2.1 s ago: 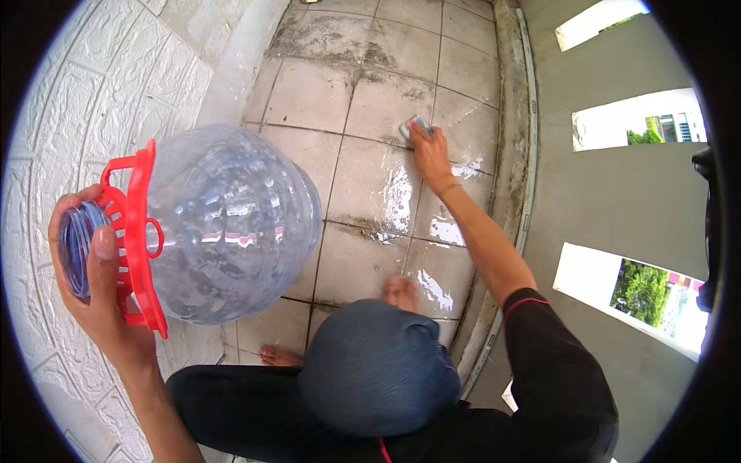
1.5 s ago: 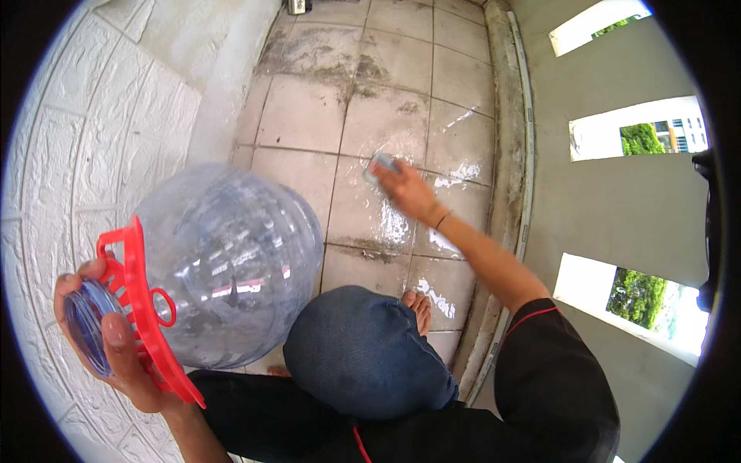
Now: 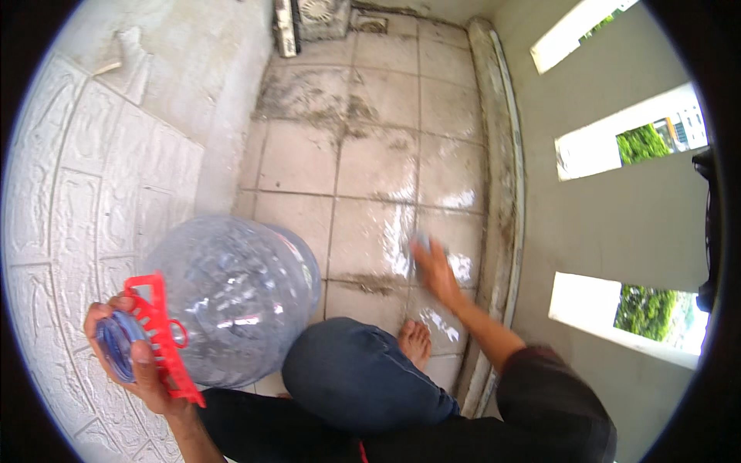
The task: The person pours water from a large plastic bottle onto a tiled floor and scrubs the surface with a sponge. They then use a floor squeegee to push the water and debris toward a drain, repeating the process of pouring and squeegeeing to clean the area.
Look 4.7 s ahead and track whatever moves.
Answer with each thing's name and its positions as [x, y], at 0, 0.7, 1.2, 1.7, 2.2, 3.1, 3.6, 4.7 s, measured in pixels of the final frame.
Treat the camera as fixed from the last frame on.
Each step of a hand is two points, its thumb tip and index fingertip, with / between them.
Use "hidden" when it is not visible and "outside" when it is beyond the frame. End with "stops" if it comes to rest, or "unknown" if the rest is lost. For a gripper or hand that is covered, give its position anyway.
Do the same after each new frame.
large clear plastic bottle with red handle: [222, 303] [222, 299] [230, 302] [237, 310] [235, 305] [233, 301] [230, 295] [220, 289]
blue-grey sponge: [420, 243] [353, 191] [269, 108] [271, 85] [279, 66] [250, 167] [363, 53] [313, 152]
left hand: [141, 347]/[105, 306] [170, 347]/[132, 309] [172, 389]/[128, 358] [162, 404]/[123, 376] [163, 395]/[120, 363] [173, 409]/[120, 371] [162, 389]/[123, 350] [150, 294]/[133, 312]
right hand: [428, 265]/[412, 245] [365, 212]/[345, 197] [285, 124]/[269, 113] [290, 102]/[272, 92] [290, 92]/[274, 75] [272, 177]/[253, 172] [372, 73]/[359, 56] outside

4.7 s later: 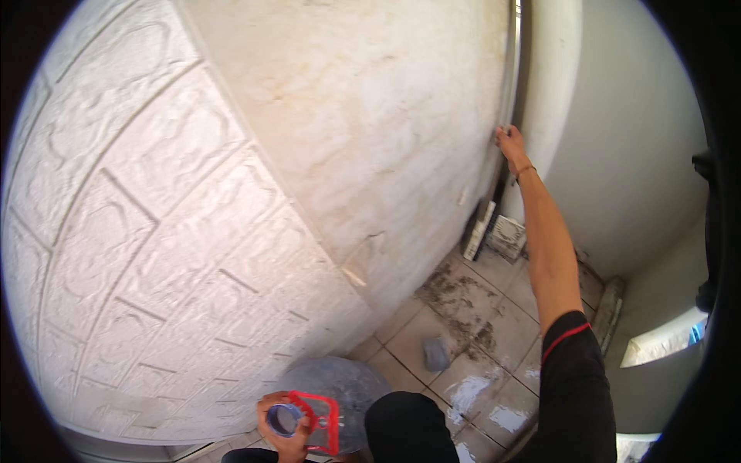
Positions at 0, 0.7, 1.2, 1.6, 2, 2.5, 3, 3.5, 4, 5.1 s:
long-handled floor squeegee brush: [478, 229] [499, 336] [461, 411] [461, 450] outside outside [425, 455] [477, 452] outside [607, 367]
left hand: [312, 418]/[283, 402] [318, 425]/[287, 397] outside outside outside outside outside outside outside outside
right hand: [495, 124]/[497, 127] [700, 263]/[682, 289] unknown

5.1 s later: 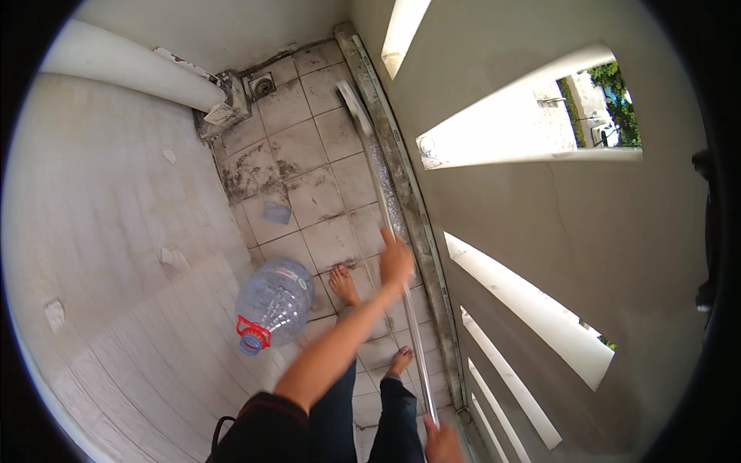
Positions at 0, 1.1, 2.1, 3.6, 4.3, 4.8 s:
blue-grey sponge: [277, 213] [277, 213] [277, 213] [275, 211] [452, 252] [447, 242]
long-handled floor squeegee brush: [354, 109] [300, 79] [337, 232] [301, 100] [305, 99] [326, 135]
left hand: [396, 228]/[378, 218] [353, 203]/[341, 199] [403, 358]/[401, 366] [289, 204]/[273, 221] [455, 267]/[461, 249] [378, 252]/[378, 245]
right hand: [421, 415]/[427, 409] [384, 410]/[396, 421] outside [482, 377]/[491, 380] [457, 393]/[471, 383] outside/[484, 462]

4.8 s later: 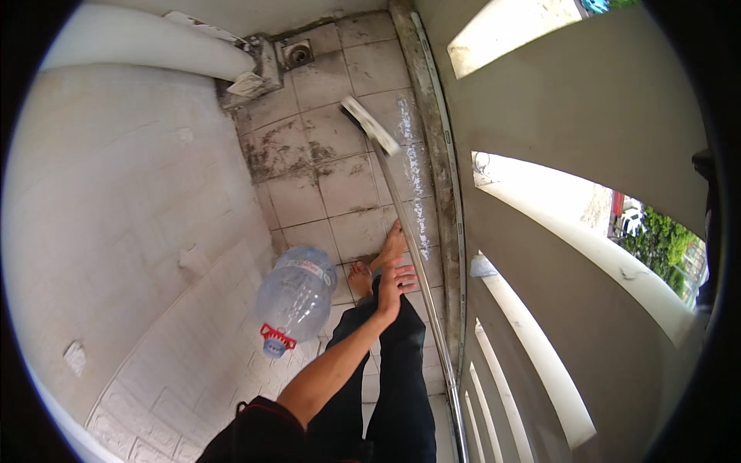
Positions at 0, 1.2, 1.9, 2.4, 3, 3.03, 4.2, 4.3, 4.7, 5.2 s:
long-handled floor squeegee brush: [370, 125] outside [371, 42] outside [333, 27] [332, 28] [316, 57] [329, 98] [288, 34] [288, 78]
left hand: [415, 268]/[413, 257] [410, 89]/[386, 76] [439, 177]/[408, 146] [361, 116]/[327, 88] [402, 156]/[365, 132] [402, 153]/[363, 130] [373, 183]/[350, 161] [387, 226]/[362, 204] [356, 145]/[331, 130] [374, 171]/[344, 160]

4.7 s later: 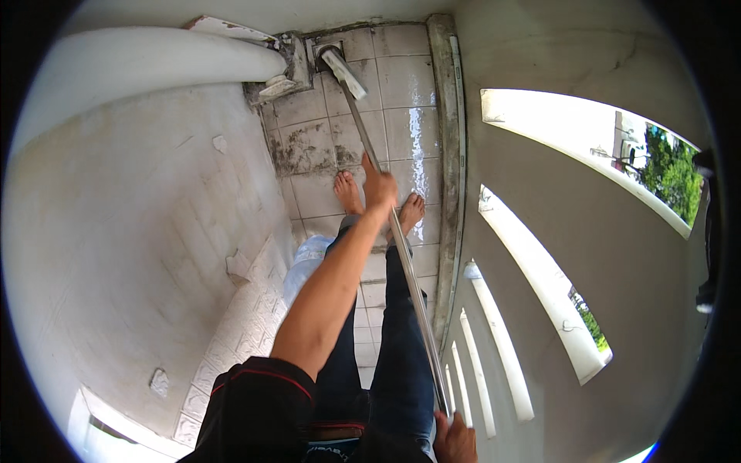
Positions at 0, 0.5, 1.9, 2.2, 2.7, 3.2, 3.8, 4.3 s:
long-handled floor squeegee brush: [343, 73] [344, 128] [287, 154] [352, 137] [280, 177] [336, 189] [392, 217] [417, 316]
left hand: [391, 181]/[369, 160] [404, 207]/[378, 189] [351, 178]/[325, 171] [452, 186]/[420, 171] [377, 215]/[349, 206] [401, 260]/[377, 239] [396, 270]/[382, 244] [400, 361]/[395, 342]
right hand: [442, 430]/[451, 429] [488, 433]/[495, 437] [484, 403]/[491, 402] [535, 444]/[537, 443] [464, 446]/[469, 447] outside [401, 443]/[395, 450] outside

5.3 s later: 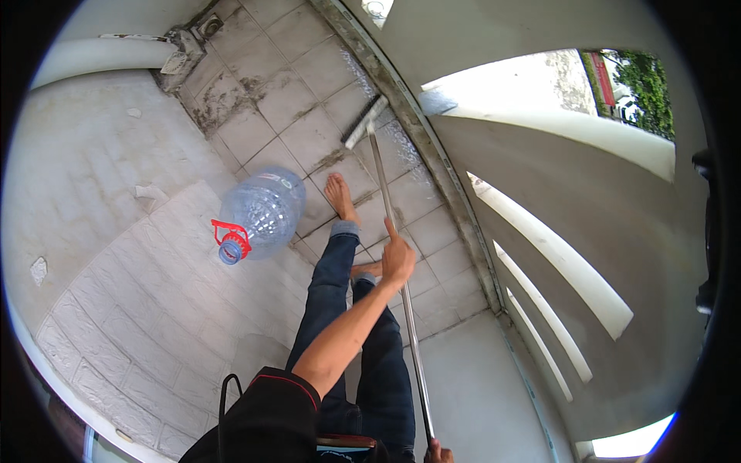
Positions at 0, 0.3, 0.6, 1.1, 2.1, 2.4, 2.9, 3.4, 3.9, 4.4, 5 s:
long-handled floor squeegee brush: [365, 122] [279, 5] outside [342, 91] [298, 53] [251, 15] [267, 16] [423, 188] [501, 351] [487, 350] [490, 356]
left hand: [403, 243]/[382, 219] [327, 97]/[304, 80] [293, 66]/[275, 63] [415, 222]/[395, 204] [364, 181]/[339, 165] [317, 108]/[295, 101] [312, 108]/[289, 98] [392, 286]/[390, 288] [378, 395]/[376, 377] [437, 324]/[444, 311] [450, 381]/[436, 367]
right hand: [432, 444]/[431, 452] [401, 303]/[402, 350] [392, 303]/[397, 339] [478, 430]/[476, 426] [438, 396]/[442, 422] [419, 313]/[426, 343] [403, 336]/[415, 351] outside [360, 458]/[334, 461] [459, 317]/[449, 308] [450, 351]/[448, 347]

